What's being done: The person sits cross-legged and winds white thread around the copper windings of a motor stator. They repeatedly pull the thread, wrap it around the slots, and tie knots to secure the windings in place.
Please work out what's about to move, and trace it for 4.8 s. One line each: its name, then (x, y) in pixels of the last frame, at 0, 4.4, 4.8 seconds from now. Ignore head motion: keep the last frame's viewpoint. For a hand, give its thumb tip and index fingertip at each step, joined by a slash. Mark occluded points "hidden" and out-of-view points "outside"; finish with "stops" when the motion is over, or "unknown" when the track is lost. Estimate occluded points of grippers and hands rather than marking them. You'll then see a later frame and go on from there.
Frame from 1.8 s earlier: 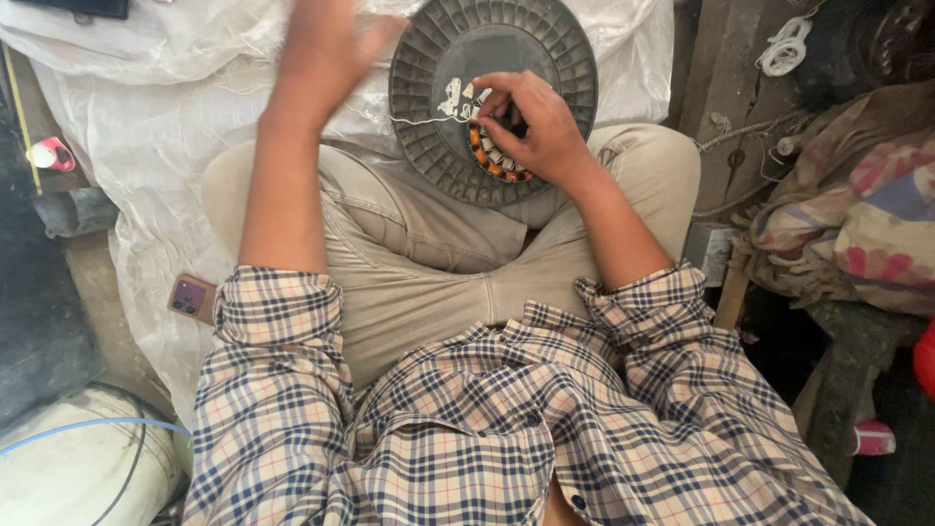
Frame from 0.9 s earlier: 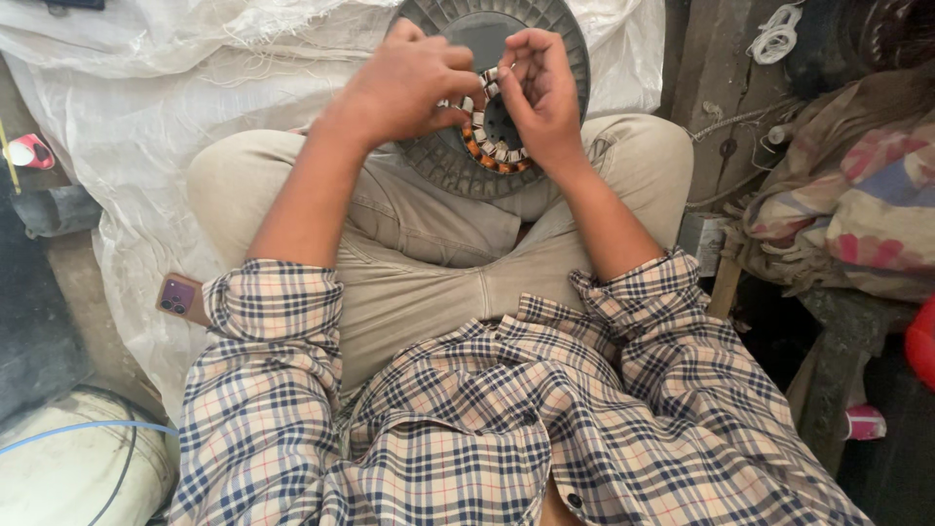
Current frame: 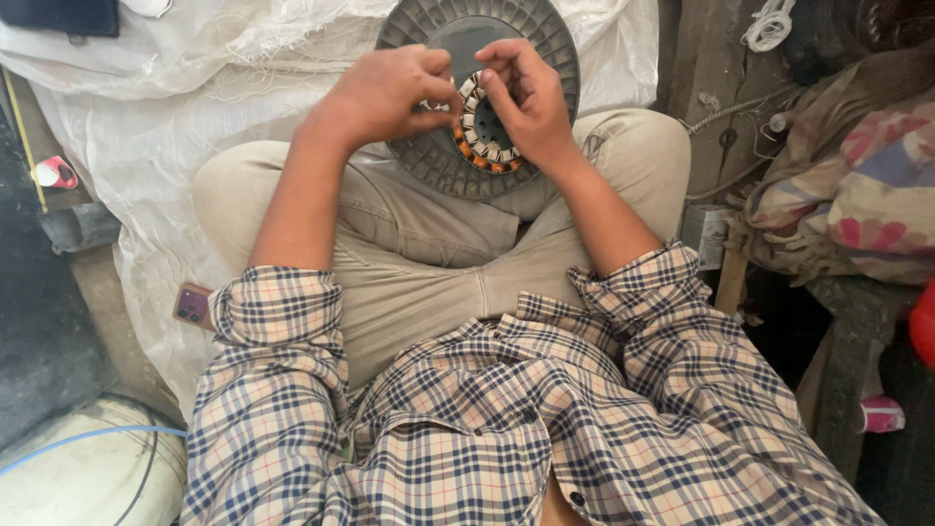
left hand: (452, 124)/(446, 115) (401, 68)/(395, 50) (449, 102)/(437, 91)
right hand: (486, 74)/(482, 56) (471, 104)/(479, 110) (474, 103)/(481, 109)

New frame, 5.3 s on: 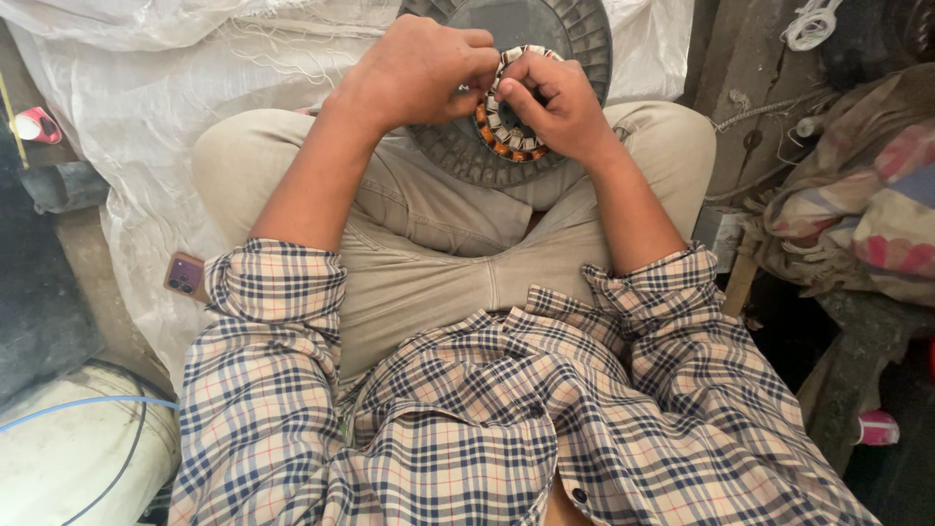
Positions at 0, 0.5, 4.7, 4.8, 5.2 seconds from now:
white thread: (463, 89) (457, 87) hidden (428, 94) (443, 93)
left hand: (478, 90)/(471, 82) (468, 63)/(464, 48) unknown
right hand: (503, 84)/(509, 93) (504, 85)/(510, 93) (532, 57)/(529, 77) (520, 69)/(523, 72) (489, 99)/(480, 71)

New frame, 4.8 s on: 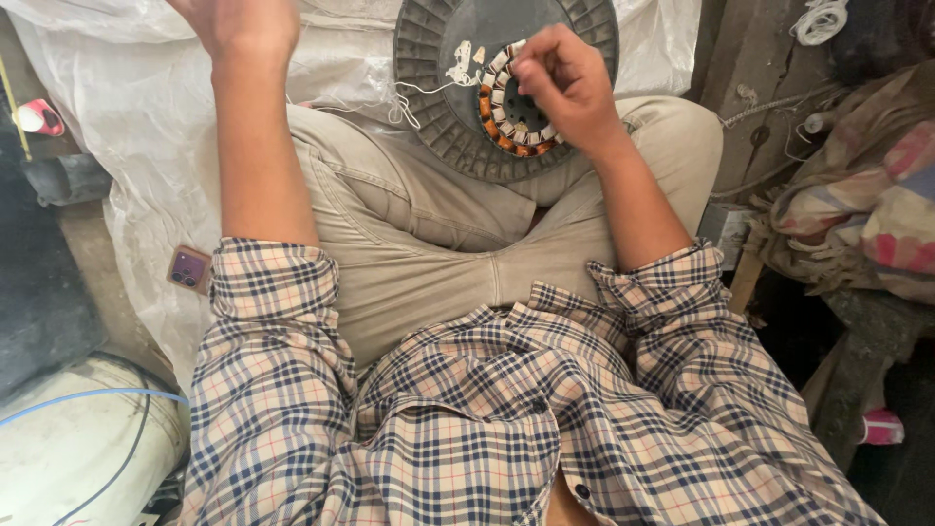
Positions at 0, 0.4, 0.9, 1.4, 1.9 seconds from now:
white thread: (430, 89) (445, 87) (411, 119) stops
left hand: (307, 9)/(270, 1) (462, 70)/(453, 50) (488, 85)/(484, 72) (488, 107)/(479, 87) (485, 94)/(477, 83)
right hand: (523, 64)/(526, 67) (491, 94)/(483, 65) (513, 60)/(522, 36) (514, 60)/(514, 35) (513, 59)/(514, 44)

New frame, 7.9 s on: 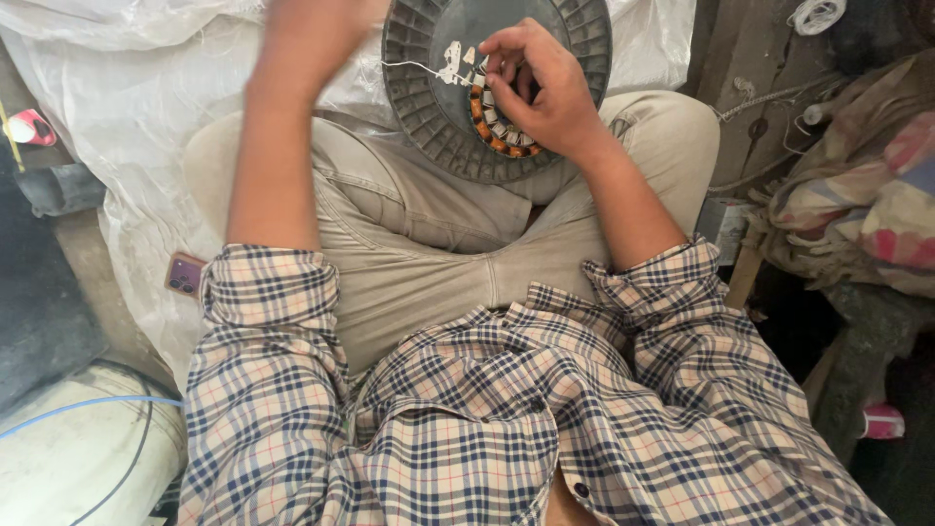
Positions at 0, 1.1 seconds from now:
left hand: (436, 28)/(428, 16) (481, 76)/(473, 65)
right hand: (494, 74)/(493, 50) (517, 49)/(524, 13)

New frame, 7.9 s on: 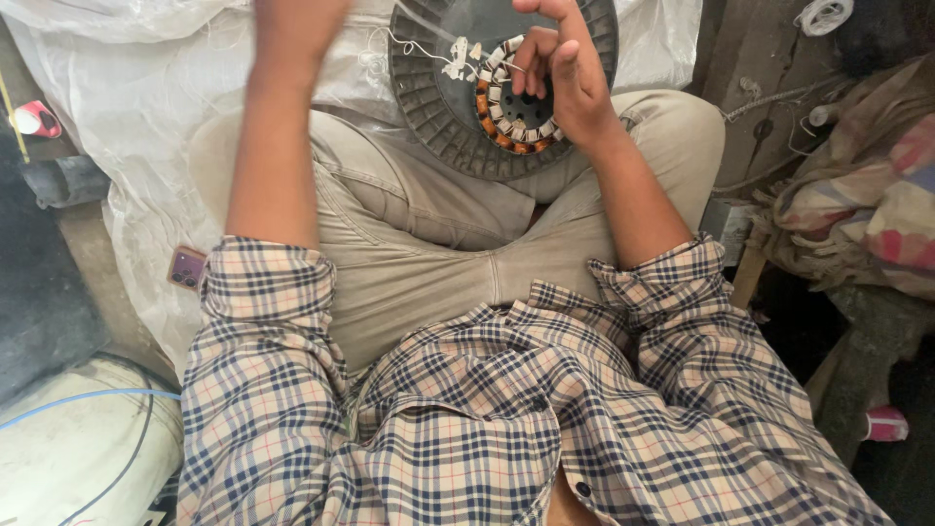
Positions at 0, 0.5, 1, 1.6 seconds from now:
right hand: (572, 49)/(524, 13) (562, 48)/(521, 13) (488, 80)/(483, 29) (496, 69)/(499, 34)

